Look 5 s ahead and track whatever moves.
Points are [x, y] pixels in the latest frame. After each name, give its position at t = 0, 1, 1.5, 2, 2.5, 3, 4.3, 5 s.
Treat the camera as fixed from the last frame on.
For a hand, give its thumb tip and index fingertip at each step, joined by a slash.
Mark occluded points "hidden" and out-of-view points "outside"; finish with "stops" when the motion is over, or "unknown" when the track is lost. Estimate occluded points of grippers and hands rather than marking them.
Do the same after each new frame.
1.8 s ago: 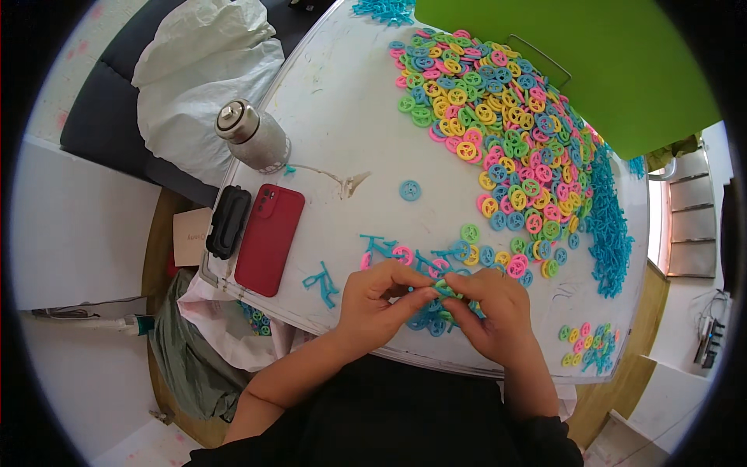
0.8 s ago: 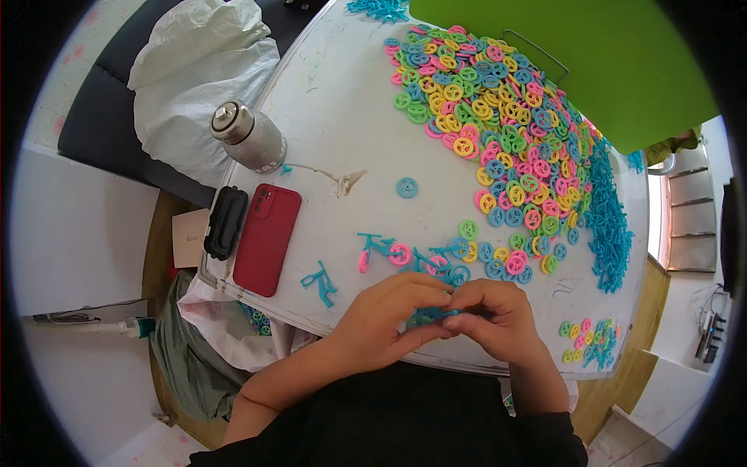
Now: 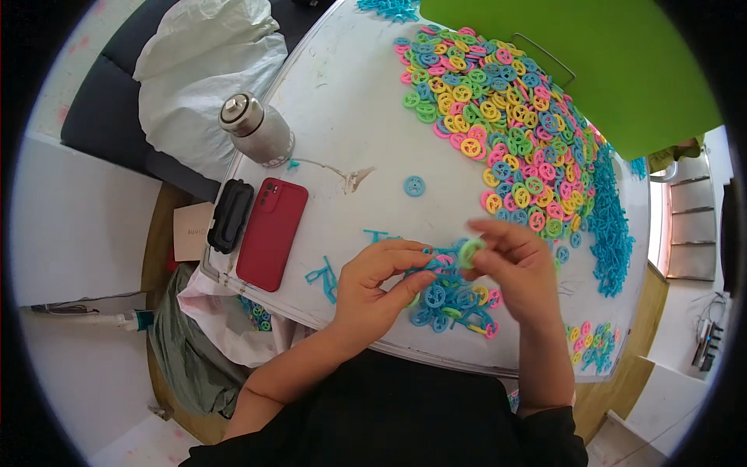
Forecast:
blue toy bicycle frame: [423, 267] [426, 282] [428, 282] [427, 293] [427, 295] [423, 288] stops
green toy wheel: [412, 299] [415, 308] [417, 313] [413, 322] [416, 314] [419, 307] stops
green toy wheel: [470, 252] [450, 282] [450, 289] [452, 292] [448, 291] [436, 278] stops
blue toy bicycle frame: [323, 278] [323, 278] [323, 278] [323, 278] [323, 278] [323, 282] [398, 272] [410, 265]
blue toy wheel: hidden hidden hidden hidden hidden hidden [478, 217] [488, 241]
left hand: [423, 281]/[426, 262] [437, 298]/[428, 254] [431, 293]/[423, 263] [431, 308]/[428, 278] [427, 309]/[428, 282] [320, 298]/[333, 279] [392, 281]/[396, 264] [408, 275]/[411, 257]
right hand: [470, 254]/[468, 239] [455, 279]/[450, 251] [456, 293]/[442, 267] [449, 311]/[441, 276] [450, 304]/[442, 274] [459, 295]/[454, 270] [529, 222]/[530, 196] [487, 240]/[486, 230]

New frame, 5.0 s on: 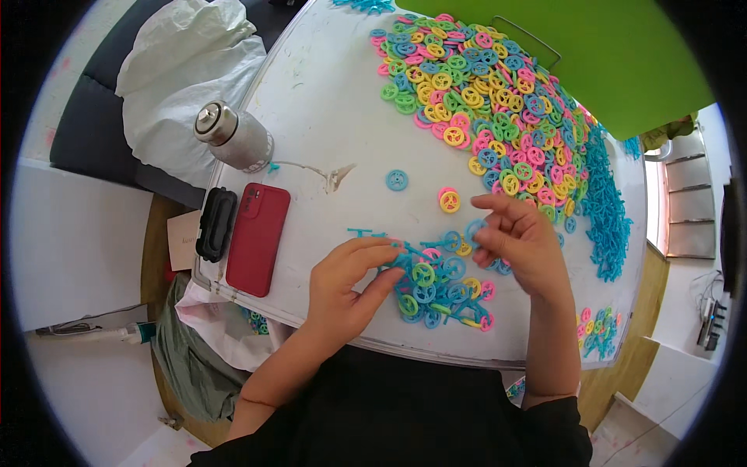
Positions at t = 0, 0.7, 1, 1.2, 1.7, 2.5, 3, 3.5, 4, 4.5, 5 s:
blue toy bicycle frame: [394, 263] [428, 257] [423, 267] [422, 268] [422, 268] [406, 282] [409, 265] [429, 266] [431, 270] [416, 275] [422, 286]
blue toy wheel: [476, 232] [450, 246] [443, 259] [445, 264] [434, 264] hidden hidden hidden hidden hidden hidden
blue toy wheel: hidden [508, 207] [508, 207] [508, 207] [508, 207] [508, 207] [511, 212] [447, 267] [446, 264] [442, 271] [442, 283]
left hand: [394, 272]/[396, 254] [423, 269]/[435, 254] [429, 278]/[427, 249] [427, 284]/[424, 253] [426, 281]/[419, 253] [404, 289]/[411, 273] [406, 278]/[413, 257] [424, 281]/[427, 263] [422, 283]/[422, 267] [423, 281]/[420, 268] [418, 283]/[417, 271]
right hand: [475, 231]/[474, 221] [453, 242]/[452, 245] [453, 264]/[447, 238] [452, 279]/[444, 245] [450, 271]/[442, 249] [505, 233]/[508, 222] [506, 220]/[509, 199] [447, 261]/[445, 259] [448, 262]/[441, 252] [440, 285]/[442, 246] [445, 295]/[440, 259]

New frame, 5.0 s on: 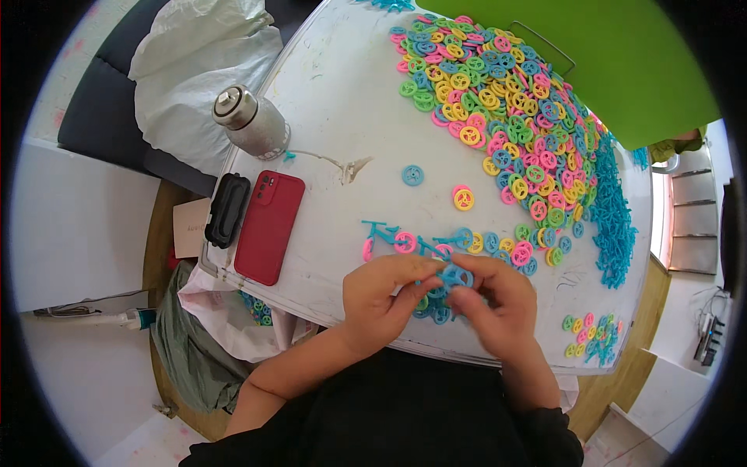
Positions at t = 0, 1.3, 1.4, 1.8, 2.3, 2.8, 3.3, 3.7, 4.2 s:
bunch of assembled toy bicycles: [434, 283] [434, 283] [434, 283] [434, 283] [434, 283] [419, 279] [403, 281] [388, 276] [389, 279]
left hand: [430, 278]/[430, 266] [207, 250]/[202, 244] [216, 252]/[212, 246] [324, 242]/[323, 233] [439, 293]/[442, 246] [406, 295]/[411, 257] [412, 274]/[410, 240] [382, 257]/[376, 220] [388, 335]/[396, 244]
right hand: [456, 290]/[452, 254] [475, 206]/[471, 184] [473, 204]/[470, 184] [499, 215]/[495, 198] [531, 306]/[540, 272] [465, 320]/[477, 272] [444, 327]/[445, 289] [512, 324]/[522, 287] [423, 326]/[424, 241]

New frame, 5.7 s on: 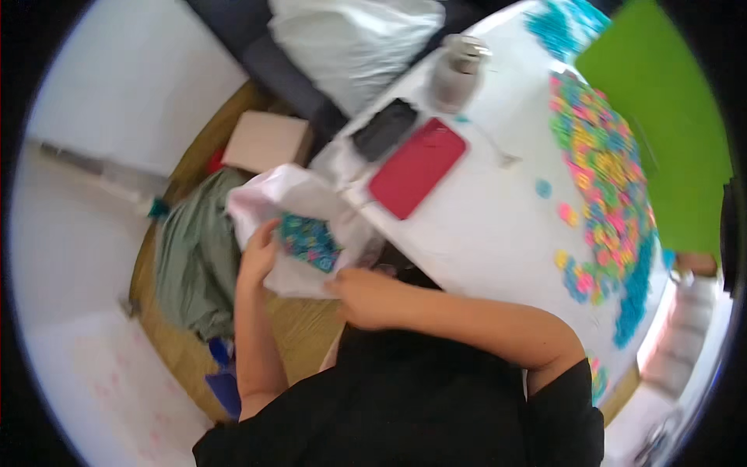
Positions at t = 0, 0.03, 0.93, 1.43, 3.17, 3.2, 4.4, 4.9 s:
bunch of blue bicycle frames: [634, 298] [634, 298] [624, 289] [623, 293] [652, 288] stops
blue toy bicycle frame: hidden hidden hidden hidden hidden hidden [567, 295] [554, 278]
blue toy wheel: hidden hidden hidden hidden [553, 269] [555, 270] hidden [545, 294]
left hand: [282, 238]/[284, 216] [283, 235]/[284, 215] [553, 331]/[593, 315] [582, 303]/[600, 292] [543, 275]/[558, 263] [545, 275]/[558, 264] [562, 302]/[580, 287] [554, 273]/[556, 266]
right hand: [347, 311]/[340, 291] [357, 318]/[348, 296] [633, 302]/[633, 304] [622, 294]/[618, 300] [594, 308]/[597, 300] [597, 309]/[600, 302] [572, 305]/[577, 295] [540, 299]/[551, 284]

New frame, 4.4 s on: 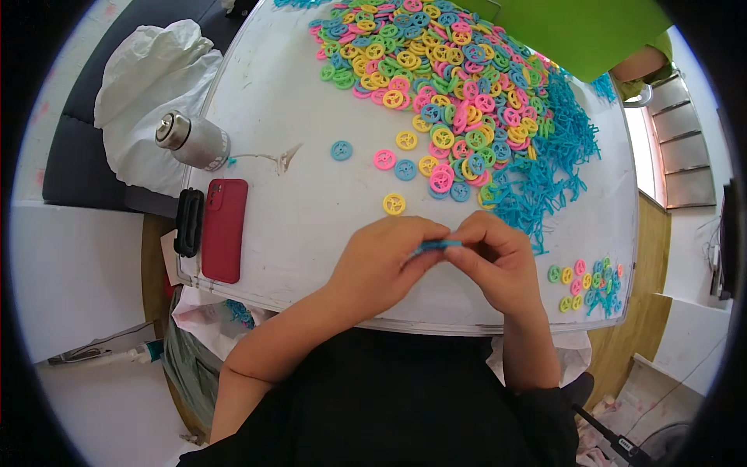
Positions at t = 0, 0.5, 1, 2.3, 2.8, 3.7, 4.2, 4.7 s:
blue toy bicycle frame: [434, 246] [407, 236] [424, 247] [417, 270] [408, 258] [383, 272] [376, 234] [410, 244]
blue toy wheel: hidden [430, 248] [445, 244] [442, 261] [430, 245] hidden hidden hidden
blue toy wheel: [405, 169] [405, 169] [405, 169] [405, 169] [405, 169] [405, 169] [410, 166] [434, 238]
left hand: [436, 256]/[445, 226] [399, 232]/[405, 220] [421, 250]/[429, 239] [424, 271]/[423, 259] [410, 255]/[408, 243] [387, 277]/[389, 257] [375, 249]/[380, 231] [409, 256]/[409, 240]
right hand: [452, 252]/[452, 235] [429, 256]/[429, 234] [447, 239]/[446, 233] [440, 272]/[430, 236] [440, 270]/[440, 239] [463, 196]/[457, 174] [425, 174]/[416, 162] [432, 238]/[430, 234]

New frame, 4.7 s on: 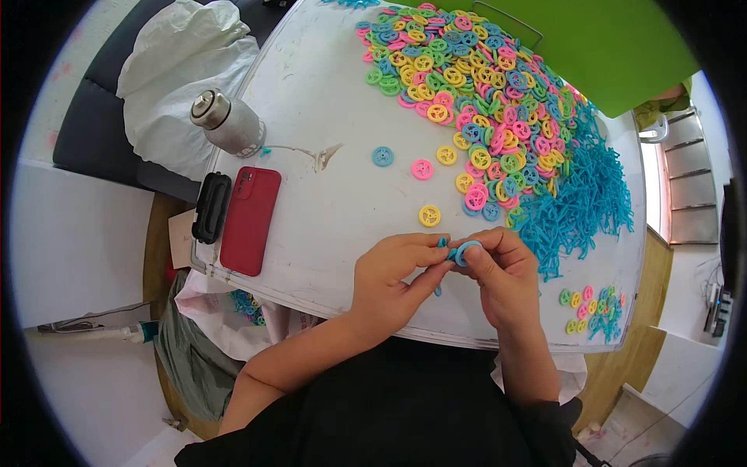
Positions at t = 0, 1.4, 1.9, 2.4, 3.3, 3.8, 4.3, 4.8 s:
blue toy bicycle frame: [445, 257] [441, 279] [231, 312] hidden hidden hidden hidden hidden
blue toy wheel: [468, 253] [458, 276] [237, 306] hidden hidden hidden hidden hidden
blue toy bicycle frame: hidden hidden hidden [528, 241] [462, 284] [436, 258] [448, 258] [453, 256]
blue toy wheel: [491, 211] [491, 211] [491, 211] [491, 211] [491, 211] [477, 234] [469, 268] [475, 263]
left hand: [441, 268]/[445, 252] [437, 287]/[430, 262] [232, 312]/[223, 296] [407, 309]/[416, 294] [459, 297]/[466, 269] [434, 267]/[438, 253] [443, 269]/[449, 251] [448, 274]/[454, 262]
right hand: [467, 252]/[465, 248] [457, 289]/[448, 260] [488, 282]/[483, 252] [539, 247]/[539, 235] [479, 285]/[481, 278] [476, 248]/[482, 227] [473, 270]/[469, 260] [482, 256]/[479, 256]

